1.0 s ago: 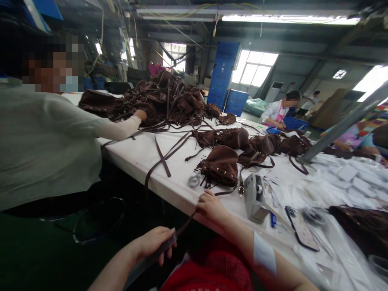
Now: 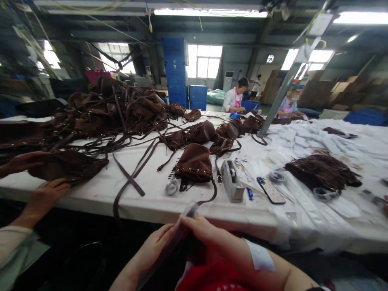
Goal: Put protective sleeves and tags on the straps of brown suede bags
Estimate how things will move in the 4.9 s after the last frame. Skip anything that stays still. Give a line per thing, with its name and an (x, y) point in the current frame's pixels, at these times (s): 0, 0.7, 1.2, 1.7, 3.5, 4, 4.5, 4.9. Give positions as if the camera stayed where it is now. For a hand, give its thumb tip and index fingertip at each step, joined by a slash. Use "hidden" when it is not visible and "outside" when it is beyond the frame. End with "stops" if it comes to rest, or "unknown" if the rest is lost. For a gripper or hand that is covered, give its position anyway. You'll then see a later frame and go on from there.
translucent strap sleeve: (176, 231) (183, 225) (189, 223) (191, 216) (195, 225) (195, 222) (174, 262) (163, 235)
right hand: (180, 215)/(178, 227) (191, 199)/(179, 213) (189, 209)/(177, 227) (192, 202)/(180, 220) (179, 233)/(165, 254) (191, 218)/(183, 233) (169, 245)/(157, 267) (194, 225)/(204, 242)

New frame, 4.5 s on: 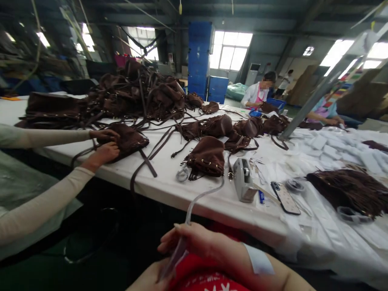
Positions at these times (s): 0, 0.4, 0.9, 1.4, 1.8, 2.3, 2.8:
translucent strap sleeve: (181, 242) (172, 217) (172, 259) (167, 237) (166, 200) (193, 187) (206, 189)
right hand: (178, 227)/(165, 242) (203, 214)/(211, 232) (178, 267)/(184, 259) (186, 274)/(190, 277) (192, 219)/(187, 189) (204, 207)/(196, 202) (210, 195)/(212, 192)

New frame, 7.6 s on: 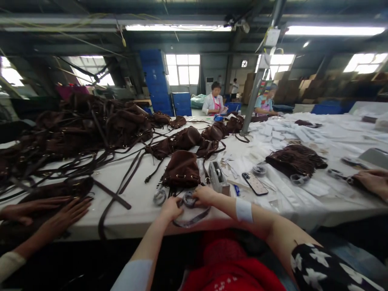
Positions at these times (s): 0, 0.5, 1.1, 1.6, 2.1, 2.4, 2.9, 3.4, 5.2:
translucent strap sleeve: (190, 202) (188, 205) (183, 196) (147, 214) (164, 236) (175, 210) (184, 209) (184, 200) hidden
left hand: (181, 207)/(182, 201) (179, 206)/(180, 203) (176, 199)/(177, 198) (142, 226)/(142, 222) (154, 231)/(160, 235) (170, 199)/(173, 209) (178, 201)/(182, 199) (179, 200)/(180, 198) unknown
right hand: (194, 206)/(194, 199) (193, 207)/(196, 201) (182, 202)/(187, 200) (186, 199)/(185, 197) (185, 236)/(170, 225) (180, 217)/(182, 209) (188, 212)/(183, 204) (186, 206)/(186, 201) (243, 180)/(242, 179)

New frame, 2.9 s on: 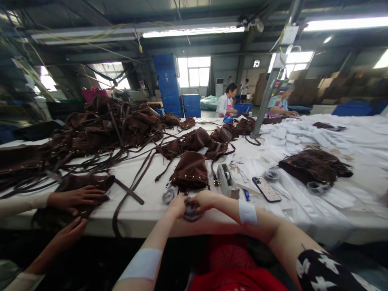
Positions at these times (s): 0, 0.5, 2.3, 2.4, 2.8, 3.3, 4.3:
translucent strap sleeve: (192, 209) (192, 201) hidden hidden (199, 199) (196, 201) (194, 205)
small paper tag: hidden hidden (247, 175) (246, 169) (207, 208) (199, 206) (195, 203)
right hand: (195, 213)/(190, 205) (194, 206)/(194, 202) (254, 185)/(252, 183) (249, 180)/(246, 180) (211, 212)/(211, 214) (196, 205)/(197, 210) (195, 202)/(192, 202)

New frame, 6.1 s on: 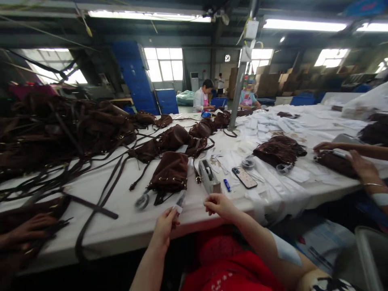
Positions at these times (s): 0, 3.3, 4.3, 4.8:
brown suede fringed bag: (174, 138) (169, 123) (175, 179) (183, 179)
left hand: (179, 208)/(178, 210) (167, 206)/(165, 202) (170, 216)/(167, 215) (179, 208)/(182, 212)
right hand: (203, 204)/(206, 207) (175, 120)/(173, 121) (191, 210)/(188, 208) (190, 202)/(186, 201)

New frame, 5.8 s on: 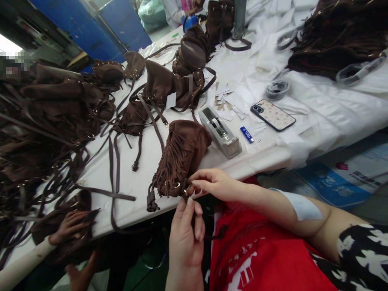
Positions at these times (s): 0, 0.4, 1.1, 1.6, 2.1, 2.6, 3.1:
brown suede fringed bag: (182, 158) (171, 160) (169, 167) (175, 168) (180, 166) (181, 166) (184, 164)
blue lighter: (247, 134) (247, 134) (239, 136) (215, 150) (192, 188) (194, 195) (194, 191)
left hand: (192, 199)/(195, 194) (171, 197)/(170, 191) (149, 198)/(156, 195) (155, 210)/(152, 219) (168, 207)/(168, 211) (169, 208)/(165, 214) (174, 203)/(183, 213)
right hand: (193, 183)/(187, 185) (236, 142)/(232, 140) (242, 142)/(245, 137) (218, 150)/(210, 159) (193, 199)/(189, 201) (204, 207)/(196, 204) (192, 190)/(201, 210)

